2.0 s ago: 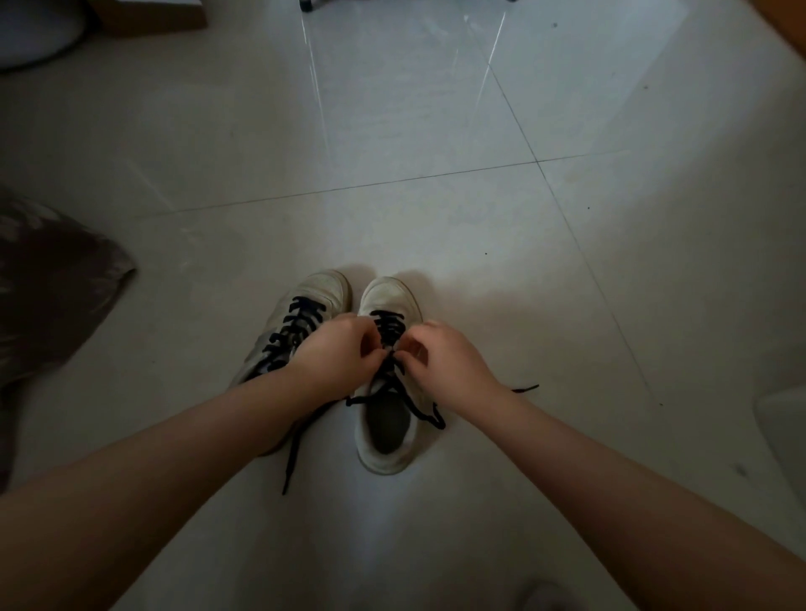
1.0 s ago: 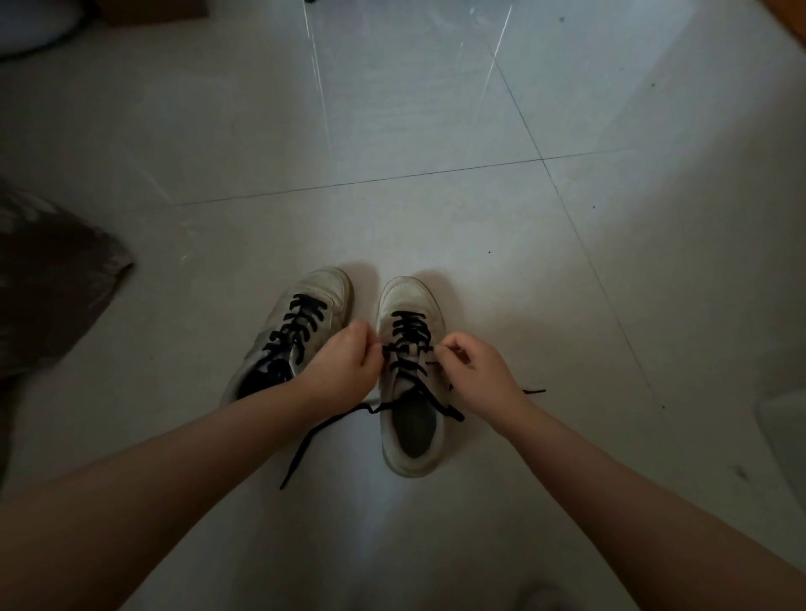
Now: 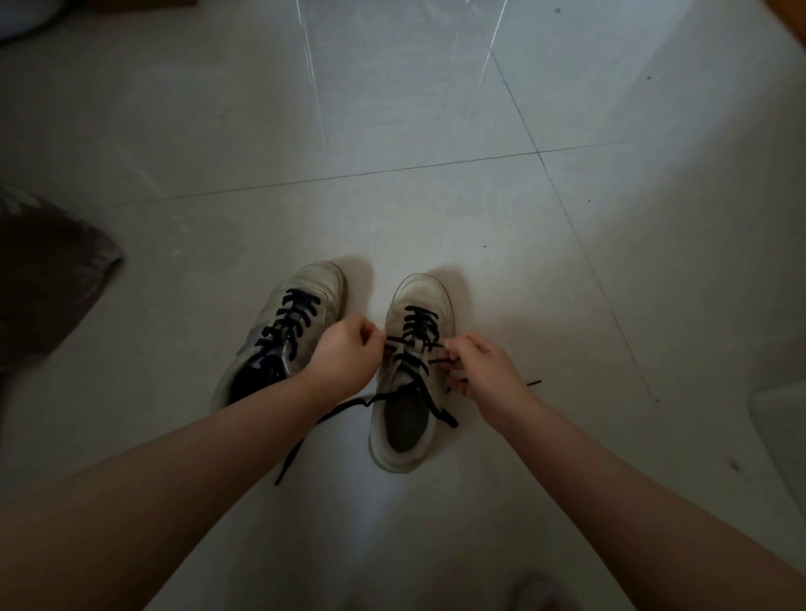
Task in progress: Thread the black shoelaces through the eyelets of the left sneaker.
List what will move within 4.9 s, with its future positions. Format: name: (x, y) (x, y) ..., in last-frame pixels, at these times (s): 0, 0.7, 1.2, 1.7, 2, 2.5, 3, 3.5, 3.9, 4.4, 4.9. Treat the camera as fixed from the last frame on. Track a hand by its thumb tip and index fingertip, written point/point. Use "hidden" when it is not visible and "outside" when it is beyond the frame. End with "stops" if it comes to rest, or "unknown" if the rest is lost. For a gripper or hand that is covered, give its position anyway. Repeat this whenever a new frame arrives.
white sneaker with black laces: (412, 372) (416, 374) (419, 372) (419, 372) (421, 371) (421, 373) (416, 375) (414, 374) (433, 366) (419, 376) (424, 376)
left hand: (381, 327)/(377, 341) (414, 349)/(418, 341) (399, 358)/(398, 355) (368, 337)/(380, 352) (397, 381)/(373, 376) (372, 364)/(354, 382) (400, 402)/(384, 385) (360, 384)/(344, 405) (422, 393)/(421, 395) (418, 292)/(396, 289) (437, 359)/(442, 339)
right hand: (444, 339)/(442, 351) (419, 357)/(427, 372) (436, 349)/(439, 354) (449, 357)/(445, 367) (433, 378)/(451, 392) (483, 359)/(494, 382) (430, 375)/(444, 378) (471, 358)/(465, 382) (419, 355)/(417, 378) (436, 341)/(430, 371) (449, 335)/(444, 342)

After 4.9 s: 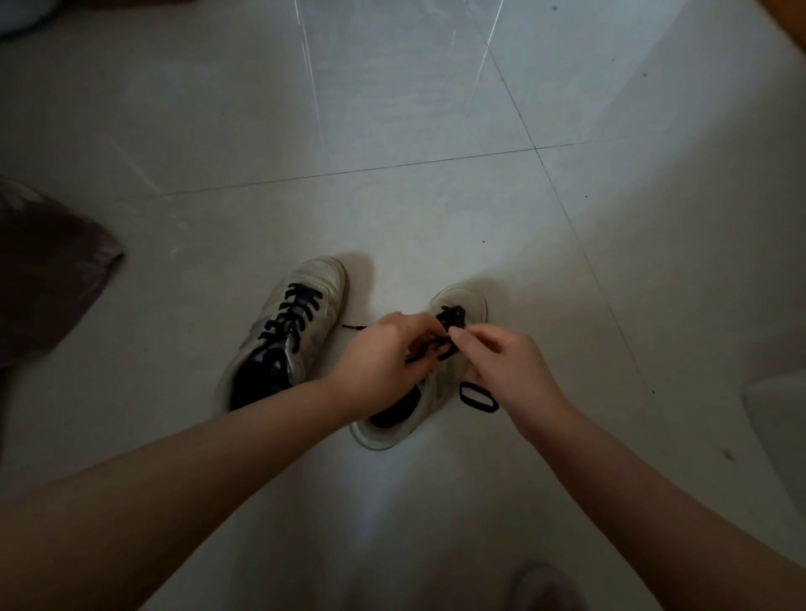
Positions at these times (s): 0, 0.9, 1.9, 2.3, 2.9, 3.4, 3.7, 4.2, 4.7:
white sneaker with black laces: (426, 368) (422, 369) (411, 365) (414, 370) (423, 368) (435, 388) (436, 381) stops
left hand: (438, 350)/(443, 331) (422, 354)/(426, 339) (470, 479)/(431, 477) (535, 486)/(504, 476) (410, 347)/(419, 341) (344, 383)/(358, 379) (379, 385)/(351, 398) (430, 350)/(449, 348) (403, 343)/(378, 372)
right hand: (450, 328)/(445, 334) (440, 328)/(426, 350) (412, 327)/(413, 348) (348, 264)/(355, 311) (429, 384)/(438, 389) (479, 350)/(482, 377) (484, 362)/(486, 383) (464, 341)/(477, 363) (472, 366)/(492, 379)

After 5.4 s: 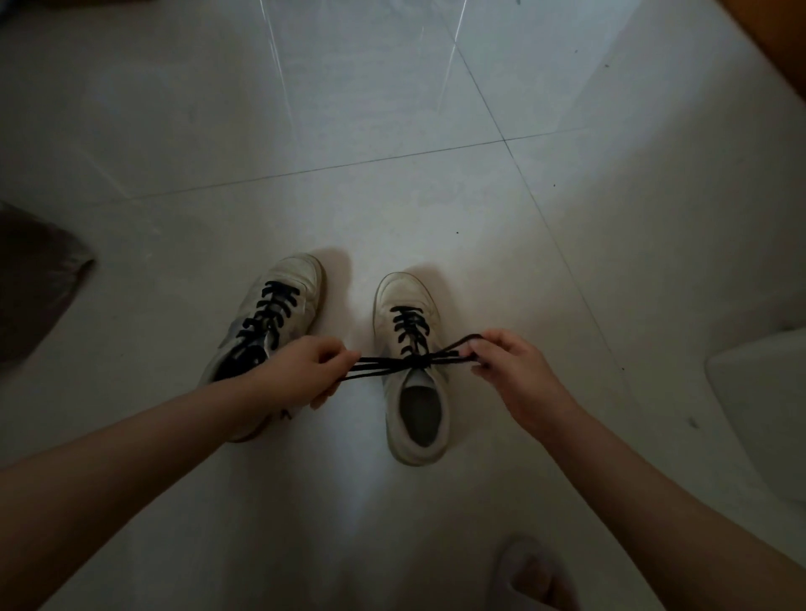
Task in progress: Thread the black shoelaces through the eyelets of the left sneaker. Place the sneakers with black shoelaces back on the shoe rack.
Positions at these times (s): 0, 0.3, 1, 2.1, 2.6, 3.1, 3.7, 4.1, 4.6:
white sneaker with black laces: (413, 368) (413, 368) (410, 364) (397, 337) (394, 322) outside hidden hidden hidden
white sneaker with black laces: (262, 333) (262, 333) (262, 338) (328, 314) (323, 296) hidden hidden hidden hidden
left hand: (359, 348)/(337, 377) (356, 349)/(331, 372) (271, 428)/(247, 413) (352, 423)/(341, 411) (321, 407)/(336, 385) unknown
right hand: (470, 343)/(471, 347) (475, 356)/(484, 359) (403, 436)/(417, 409) (389, 429)/(384, 428) (401, 438)/(383, 418) unknown

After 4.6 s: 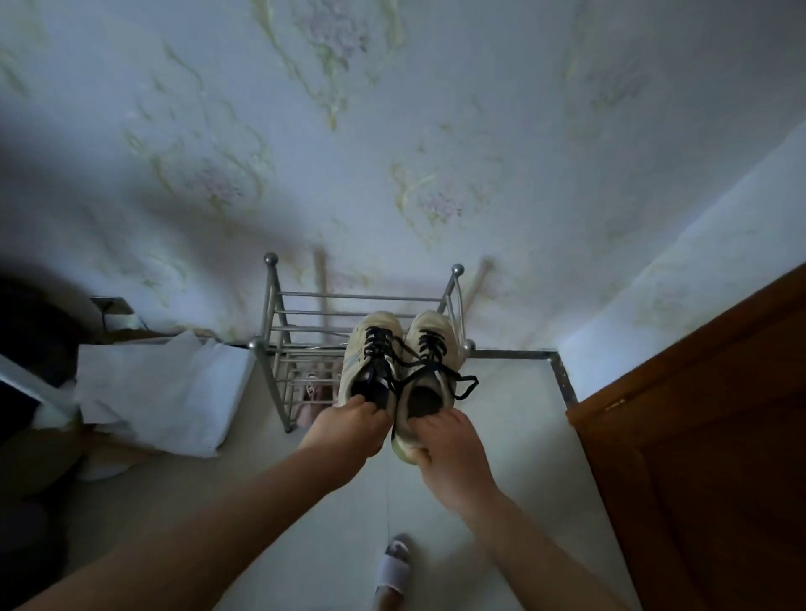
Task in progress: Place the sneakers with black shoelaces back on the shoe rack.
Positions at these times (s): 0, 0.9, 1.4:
white sneaker with black laces: (428, 382) (378, 299) (380, 298)
white sneaker with black laces: (373, 369) (345, 296) (347, 297)
left hand: (338, 486)/(358, 461) (334, 355)/(346, 339) (341, 333)/(354, 329)
right hand: (428, 471)/(413, 447) (382, 350)/(370, 336) (383, 330)/(374, 334)

